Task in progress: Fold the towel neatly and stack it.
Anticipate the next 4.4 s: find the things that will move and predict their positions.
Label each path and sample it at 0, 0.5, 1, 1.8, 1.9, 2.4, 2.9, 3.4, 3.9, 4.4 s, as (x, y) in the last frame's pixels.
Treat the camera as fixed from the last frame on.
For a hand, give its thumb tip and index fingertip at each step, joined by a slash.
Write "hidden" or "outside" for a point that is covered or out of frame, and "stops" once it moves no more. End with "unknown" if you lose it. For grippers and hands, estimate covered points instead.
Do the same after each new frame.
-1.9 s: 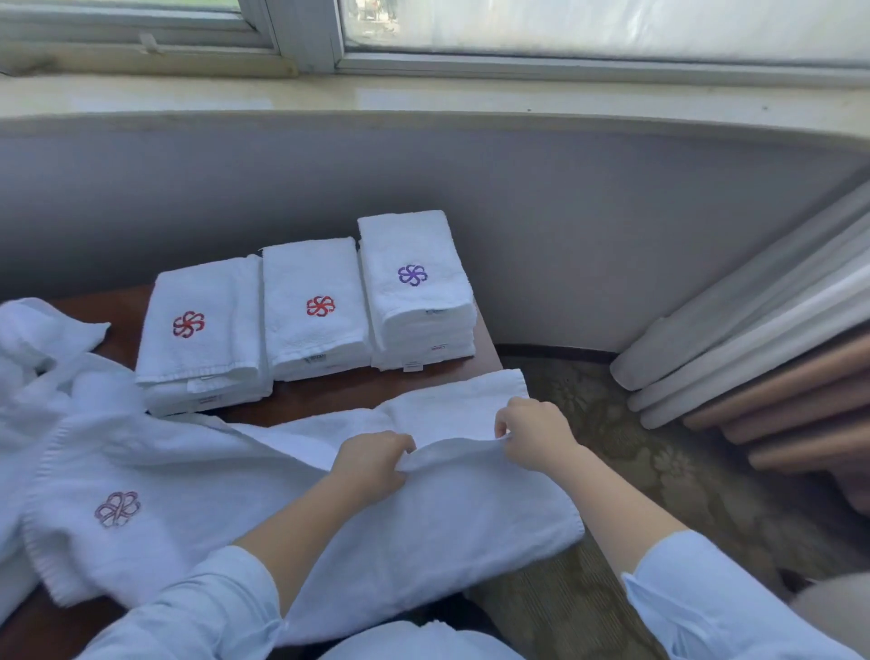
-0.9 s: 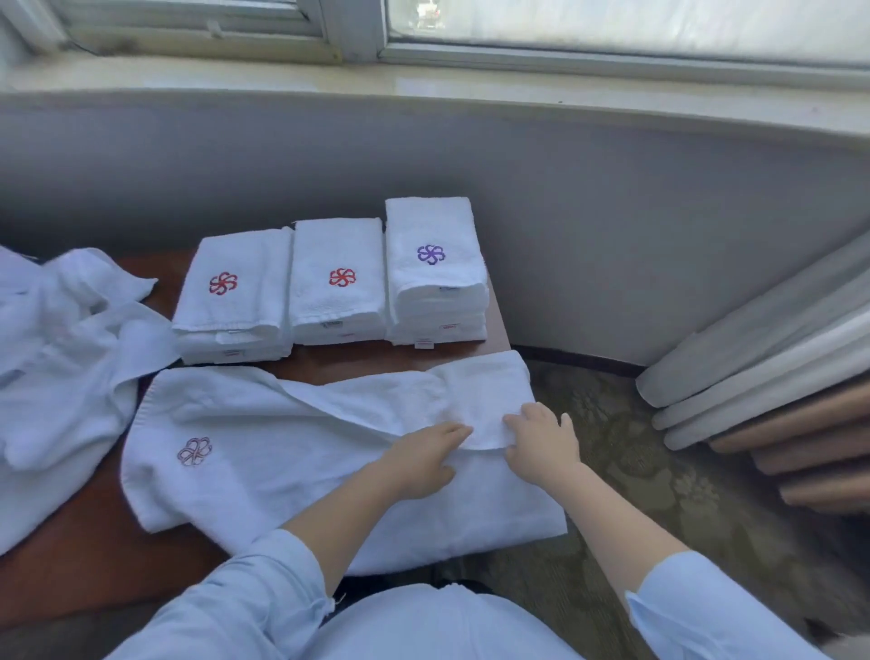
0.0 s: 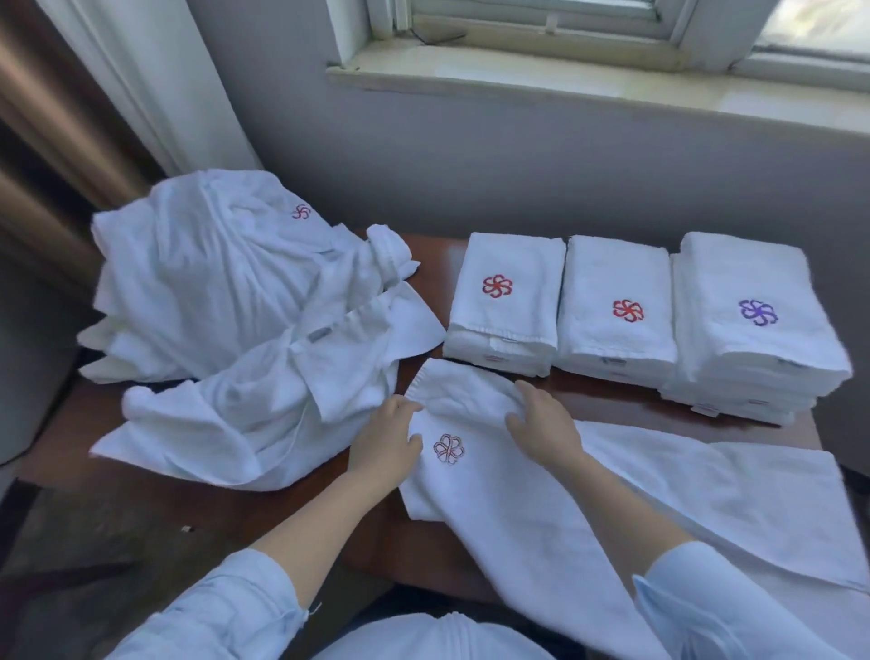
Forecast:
white towel with red flower: (612, 517) (583, 523) (600, 517) (592, 498) (596, 498) (573, 517) (606, 507) (586, 506) (581, 529) (569, 577)
left hand: (415, 432)/(417, 401) (412, 385)/(416, 391) (410, 365)/(417, 372) (437, 433)/(432, 448) (422, 435)/(422, 452) (366, 467)/(358, 442) (445, 478)/(450, 423) (427, 513)/(443, 456) (377, 571)/(395, 533) (356, 566)/(332, 571)
right hand: (512, 414)/(521, 383) (485, 409)/(501, 400) (468, 385)/(464, 390) (472, 328)/(470, 336) (475, 326)/(472, 334) (430, 379)/(412, 356) (509, 477)/(504, 433) (493, 526)/(495, 484) (504, 612)/(486, 547) (520, 635)/(511, 638)

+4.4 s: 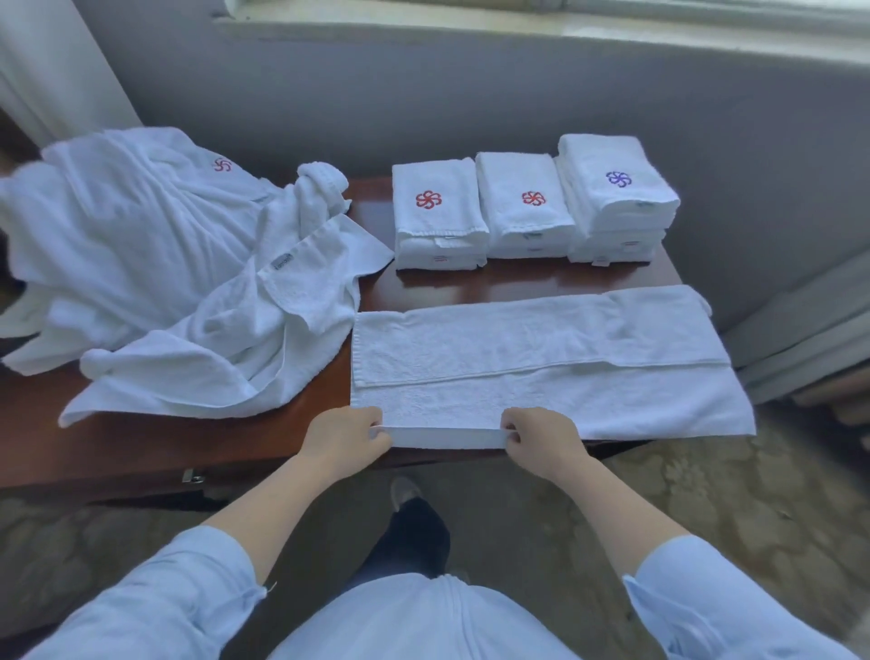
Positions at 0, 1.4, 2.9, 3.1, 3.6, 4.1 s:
white towel with red flower: (544, 370) (537, 342) (576, 341) (579, 342) (576, 336) (578, 332)
left hand: (377, 430)/(360, 436) (427, 333)/(449, 307) (635, 376)/(639, 377) (632, 368)/(645, 359) (653, 306)/(654, 307) (629, 311)/(632, 305)
right hand: (519, 431)/(513, 436) (533, 332)/(528, 313) (725, 424)/(722, 408) (735, 405)/(740, 393) (782, 324)/(780, 306) (747, 318)/(733, 314)

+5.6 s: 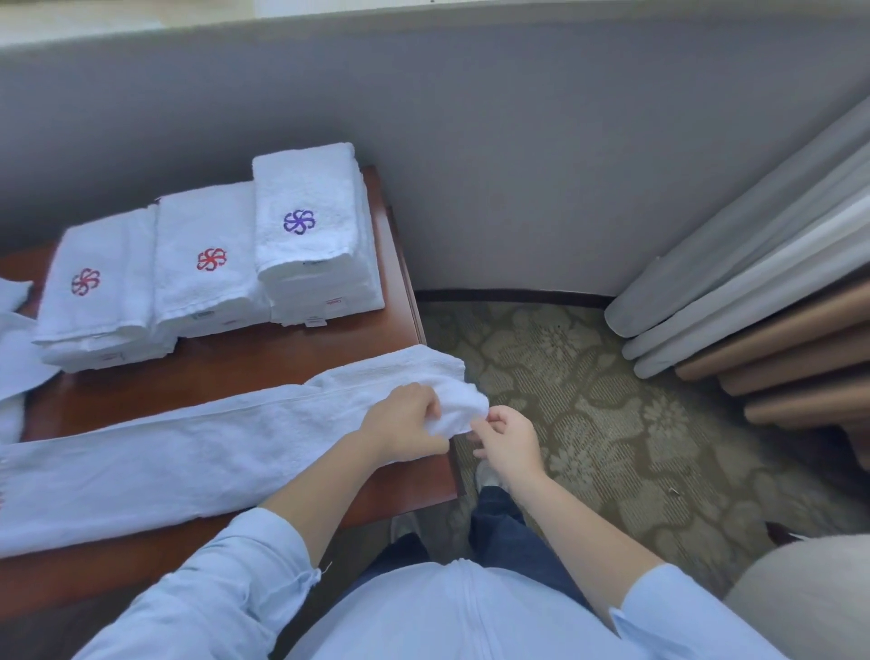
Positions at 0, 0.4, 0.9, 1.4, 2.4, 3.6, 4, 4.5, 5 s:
white towel with red flower: (231, 456) (235, 453) (237, 455) (263, 445) (286, 438) (181, 465) (158, 472) (176, 470) (204, 466)
left hand: (445, 440)/(433, 418) (426, 429)/(426, 411) (435, 415)/(447, 392) (437, 413)/(436, 368) (436, 375)/(449, 381) (245, 430)/(230, 425) (225, 444)/(215, 394) (260, 488)/(236, 415) (209, 493)/(176, 451)
right hand: (477, 423)/(475, 429) (481, 390)/(476, 395) (495, 396)/(495, 401) (464, 418)/(461, 423) (453, 380)/(445, 383) (309, 423)/(303, 387) (264, 472)/(276, 399) (268, 481)/(285, 396) (245, 478)/(245, 417)

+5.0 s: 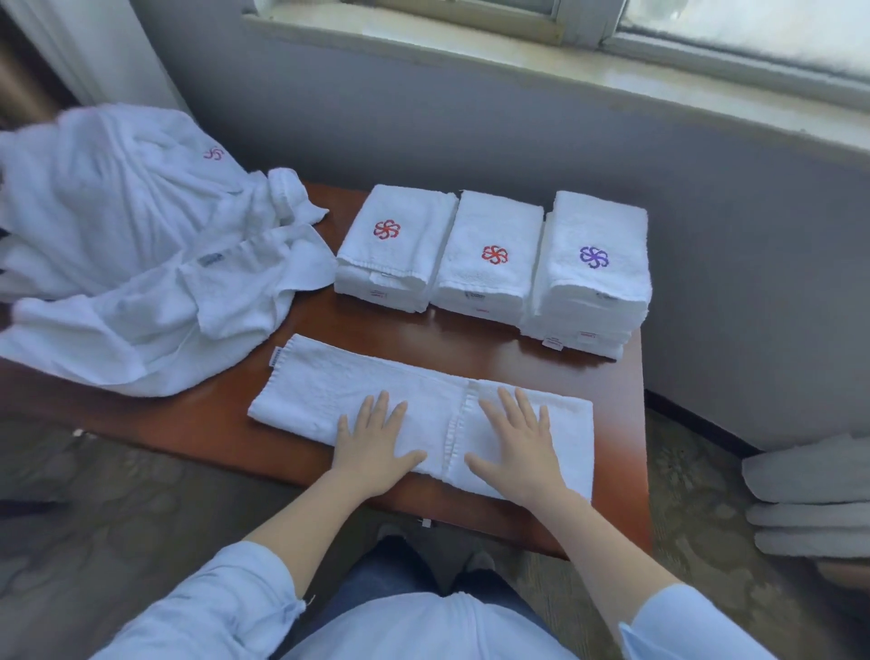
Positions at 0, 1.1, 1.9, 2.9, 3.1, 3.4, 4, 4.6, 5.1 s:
white towel with red flower: (428, 422) (402, 411) (416, 417) (507, 441) (505, 439) (504, 440) (479, 443) (475, 445) (471, 443)
left hand: (422, 447)/(400, 396) (271, 383)/(282, 390) (330, 356)/(361, 352) (514, 429)/(513, 396) (515, 461)/(513, 401) (507, 481)/(510, 403) (431, 427)/(447, 372) (439, 466)/(433, 396) (429, 452)/(437, 399)
right hand: (467, 450)/(480, 397) (298, 398)/(314, 371) (346, 387)/(350, 371) (572, 448)/(595, 417) (567, 447)/(554, 398) (535, 456)/(542, 397) (501, 480)/(528, 458) (513, 460)/(511, 422) (519, 451)/(513, 409)

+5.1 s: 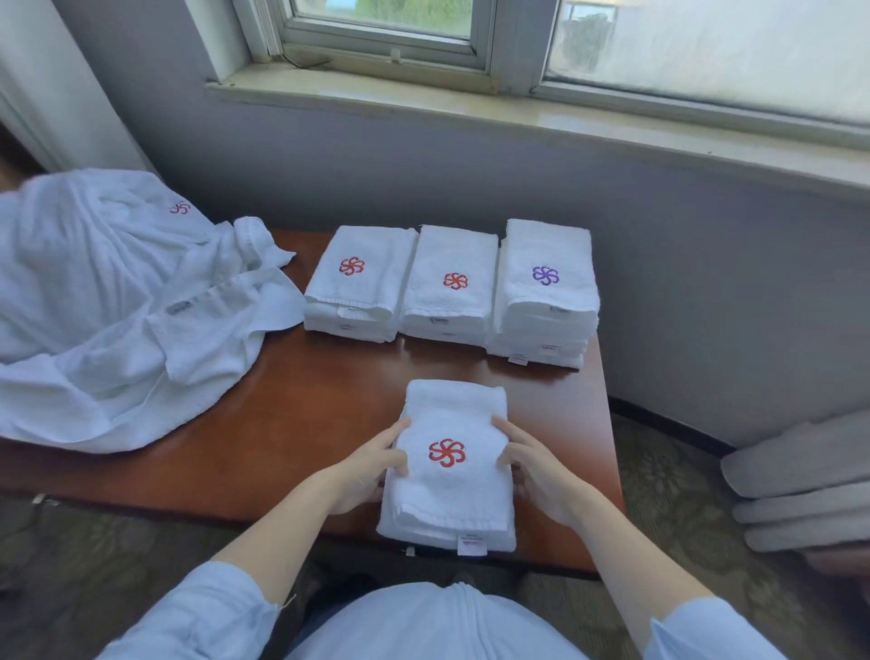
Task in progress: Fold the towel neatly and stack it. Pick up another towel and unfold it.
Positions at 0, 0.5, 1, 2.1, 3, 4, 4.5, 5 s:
white towel with red flower: (449, 463) (449, 439) (443, 304) (458, 269) stops
left hand: (407, 475)/(412, 423) (408, 448)/(412, 379) (395, 324)/(401, 250) (424, 274)/(435, 224) (433, 297)/(431, 257) (156, 392)/(151, 358) (121, 388)/(114, 393) (61, 248)/(85, 250)
right hand: (494, 464)/(487, 425) (491, 445)/(485, 385) (483, 319)/(480, 252) (482, 266)/(485, 227) (461, 294)/(460, 262) (216, 361)/(198, 327) (195, 356)/(204, 357) (175, 218)/(165, 234)

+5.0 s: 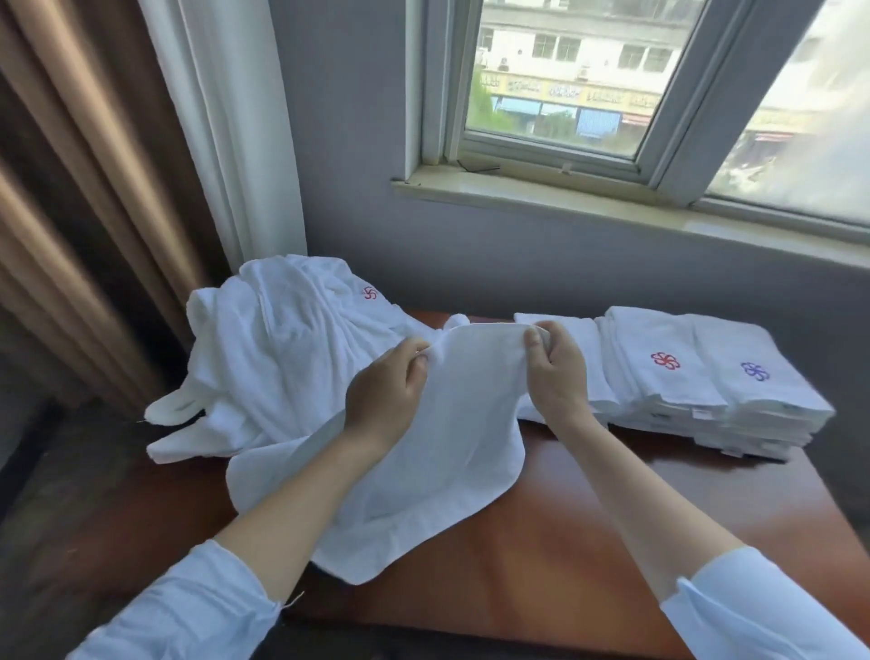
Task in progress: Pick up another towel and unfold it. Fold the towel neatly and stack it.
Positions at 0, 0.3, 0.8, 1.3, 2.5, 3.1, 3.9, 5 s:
white towel with purple flower: (421, 449) (496, 449) (598, 463) (548, 506) (559, 524) (620, 538) (671, 537) (609, 504)
left hand: (417, 354)/(426, 354) (498, 314)/(506, 314) (622, 319)/(620, 315) (582, 462)/(610, 442) (656, 572)/(673, 526) (769, 581)/(751, 515) (536, 498)/(519, 466) (454, 364)/(462, 365)
right hand: (534, 328)/(526, 343) (648, 289)/(639, 297) (818, 341)/(802, 329) (687, 479)/(687, 448) (716, 581)/(729, 528) (846, 597)/(795, 499) (611, 492)/(589, 464) (578, 382)/(572, 379)

